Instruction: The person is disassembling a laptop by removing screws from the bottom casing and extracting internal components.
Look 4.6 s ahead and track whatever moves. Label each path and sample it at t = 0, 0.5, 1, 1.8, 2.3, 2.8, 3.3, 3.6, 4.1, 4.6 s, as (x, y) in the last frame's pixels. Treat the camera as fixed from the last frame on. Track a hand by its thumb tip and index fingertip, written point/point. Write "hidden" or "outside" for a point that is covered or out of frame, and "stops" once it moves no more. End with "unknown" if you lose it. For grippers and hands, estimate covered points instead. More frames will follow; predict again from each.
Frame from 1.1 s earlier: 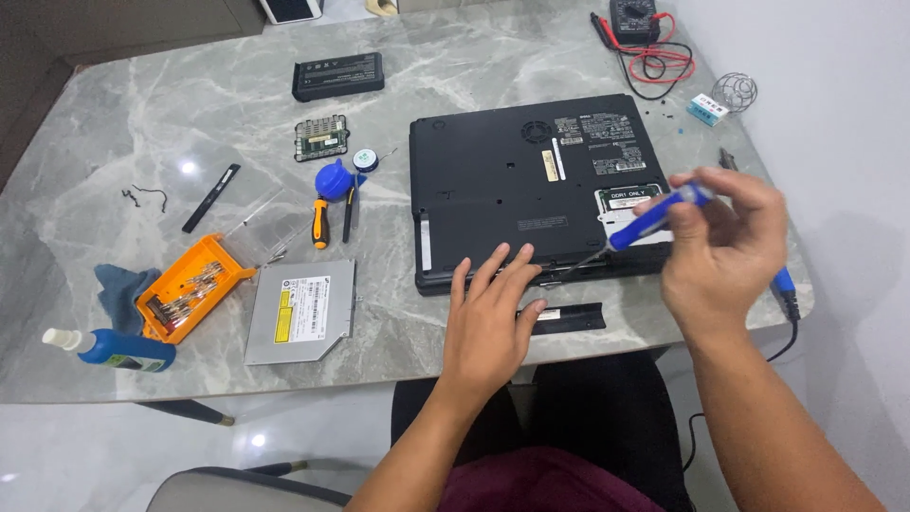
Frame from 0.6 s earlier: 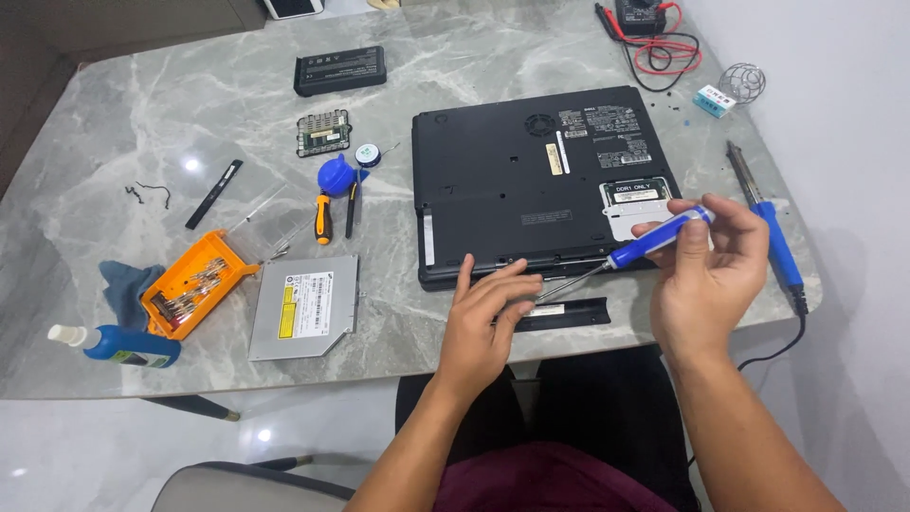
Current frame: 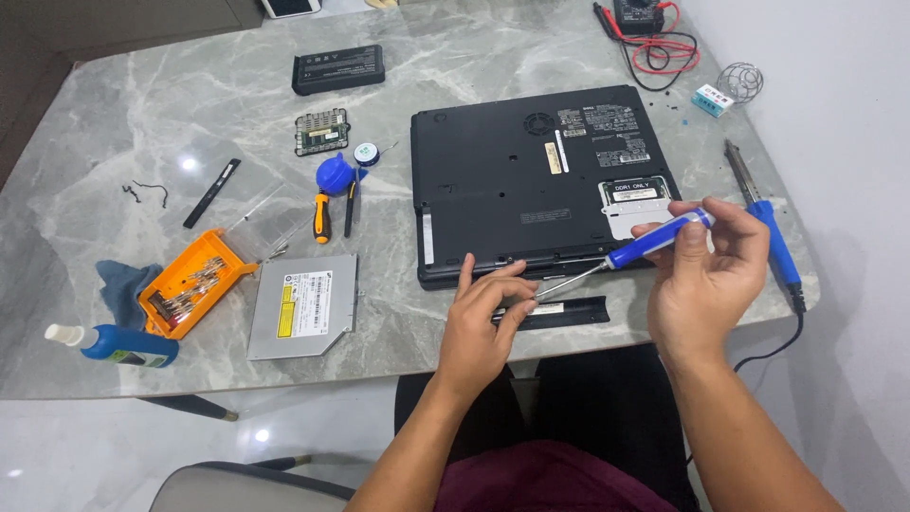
blue-handled screwdriver: (634, 250) (634, 254) (639, 253) (610, 224) (604, 226) (596, 224) (592, 222) stops
left hand: (531, 301)/(531, 303) (534, 302)/(534, 302) (546, 310)/(534, 279) (562, 310)/(547, 264) stops
right hand: (691, 219)/(710, 210) (685, 228)/(709, 216) (700, 228)/(722, 216) (628, 197)/(646, 177) (616, 204)/(637, 180) (608, 200)/(622, 184) (596, 197)/(608, 175) (612, 197)/(605, 186) (607, 193)/(615, 186) (597, 210)/(612, 193)

